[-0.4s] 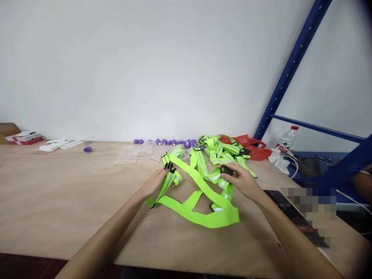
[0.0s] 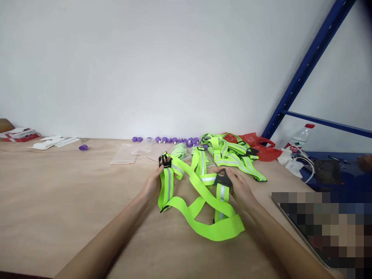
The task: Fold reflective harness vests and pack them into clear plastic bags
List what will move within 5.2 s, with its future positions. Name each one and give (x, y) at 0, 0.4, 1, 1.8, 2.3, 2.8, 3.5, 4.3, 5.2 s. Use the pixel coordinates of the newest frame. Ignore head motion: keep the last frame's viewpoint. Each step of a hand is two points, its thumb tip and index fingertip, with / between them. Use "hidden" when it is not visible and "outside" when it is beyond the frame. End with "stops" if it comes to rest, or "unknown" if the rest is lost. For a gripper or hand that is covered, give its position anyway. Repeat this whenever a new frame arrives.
neon green reflective harness vest: (199, 195) (192, 192) (196, 195) (199, 198) (198, 198) (197, 196) stops
left hand: (166, 164)/(169, 158) (138, 161)/(143, 158) (135, 155)/(139, 150) (181, 189)/(183, 171) (184, 193)/(183, 169) (186, 194)/(183, 170) (187, 197)/(185, 172) (186, 197)/(186, 173) (189, 199)/(179, 168)
right hand: (225, 168)/(217, 170) (224, 172)/(222, 169) (230, 169)/(228, 163) (213, 187)/(205, 175) (213, 191)/(206, 176) (207, 194)/(208, 176) (208, 194)/(207, 178) (207, 193)/(203, 179) (203, 197)/(208, 173)

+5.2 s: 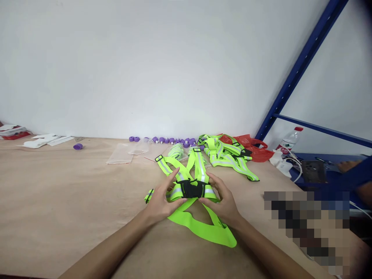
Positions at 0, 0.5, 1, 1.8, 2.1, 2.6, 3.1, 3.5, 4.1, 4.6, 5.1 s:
neon green reflective harness vest: (192, 194) (191, 196) (187, 203) (189, 210) (190, 210) (189, 209) (190, 207) (192, 218) (192, 231) (192, 231) (191, 227)
left hand: (185, 198)/(177, 167) (179, 204)/(180, 173) (156, 214)/(165, 188) (138, 245)/(145, 222) (134, 241)/(142, 223) (128, 212)/(132, 199) (123, 214)/(132, 187) (116, 252)/(129, 222) outside/(186, 267) outside (179, 234)/(184, 202)
right hand: (199, 196)/(204, 173) (199, 196)/(200, 174) (224, 225)/(218, 205) (249, 219)/(235, 196) (246, 233)/(235, 211) (252, 236)/(242, 217) (258, 234)/(246, 208) (271, 254)/(256, 227) (238, 226)/(228, 205) (178, 202)/(177, 184) (193, 165)/(191, 161)

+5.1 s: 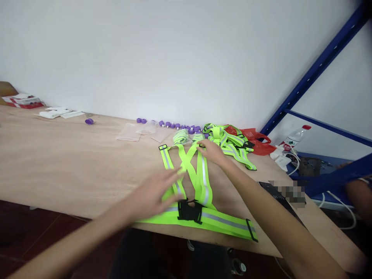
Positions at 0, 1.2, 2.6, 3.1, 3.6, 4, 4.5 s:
neon green reflective harness vest: (191, 194) (186, 186) (190, 201) (192, 173) (190, 196) (193, 195) (195, 194)
left hand: (181, 194)/(187, 172) (167, 136)/(164, 132) (127, 219)/(137, 208) (188, 196)/(201, 184) (196, 228)/(217, 228) (199, 252)/(214, 224) (201, 245)/(214, 216)
right hand: (196, 147)/(195, 144) (205, 139)/(206, 137) (248, 234)/(242, 225) unknown

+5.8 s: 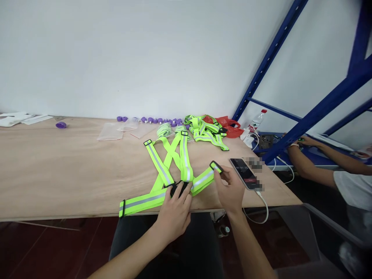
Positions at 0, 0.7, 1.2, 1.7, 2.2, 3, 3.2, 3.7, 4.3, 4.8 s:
left hand: (190, 211)/(191, 197) (194, 213)/(199, 199) (174, 208)/(181, 200) (176, 196)/(180, 191) (174, 196)/(179, 194) (113, 216)/(111, 203) (124, 221)/(124, 202) (136, 212)/(140, 198) (131, 216)/(132, 196) (143, 199)/(138, 190)
right hand: (215, 171)/(216, 168) (176, 192)/(172, 196) (177, 198)/(173, 199) (197, 191)/(192, 175) (202, 191)/(194, 182) (172, 213)/(166, 195) (173, 210)/(166, 195) stops

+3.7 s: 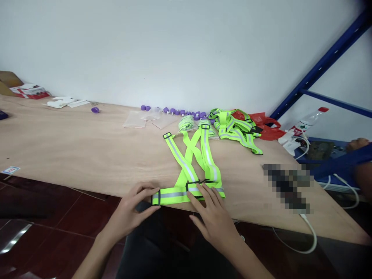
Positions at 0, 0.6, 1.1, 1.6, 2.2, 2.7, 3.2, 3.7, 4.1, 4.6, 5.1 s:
neon green reflective harness vest: (195, 170) (195, 171) (196, 169) (197, 168) (198, 168) (199, 164) (199, 163) (195, 166) (189, 168) (189, 168) (190, 171)
left hand: (155, 204)/(160, 190) (150, 206)/(152, 187) (164, 194)/(159, 182) (174, 182)/(169, 169) (161, 178)/(156, 166) (238, 201)/(240, 196) (228, 205)/(230, 202) (216, 213)/(219, 210) (212, 210)/(213, 195) (209, 212)/(212, 195) (206, 218)/(211, 198)
right hand: (193, 210)/(187, 193) (193, 209)/(188, 193) (193, 209)/(187, 193) (194, 208)/(187, 193) (192, 208)/(187, 192) (190, 210)/(190, 194) (189, 217)/(188, 201) (225, 212)/(216, 209) (214, 204)/(206, 200) (212, 210)/(204, 204) (204, 161)/(202, 151)

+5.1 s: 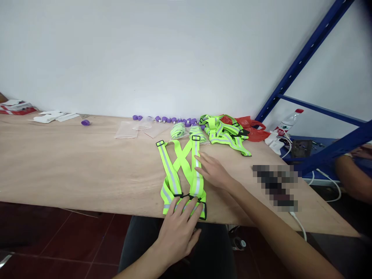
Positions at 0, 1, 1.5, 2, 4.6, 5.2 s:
neon green reflective harness vest: (183, 178) (185, 180) (189, 185) hidden (190, 183) (190, 181)
left hand: (200, 227)/(204, 205) (200, 212)/(204, 208) unknown
right hand: (196, 167)/(194, 157) (193, 134)/(193, 135) (186, 132)/(190, 129) (175, 146)/(172, 139) (176, 138)/(174, 136) (216, 177)/(207, 165)

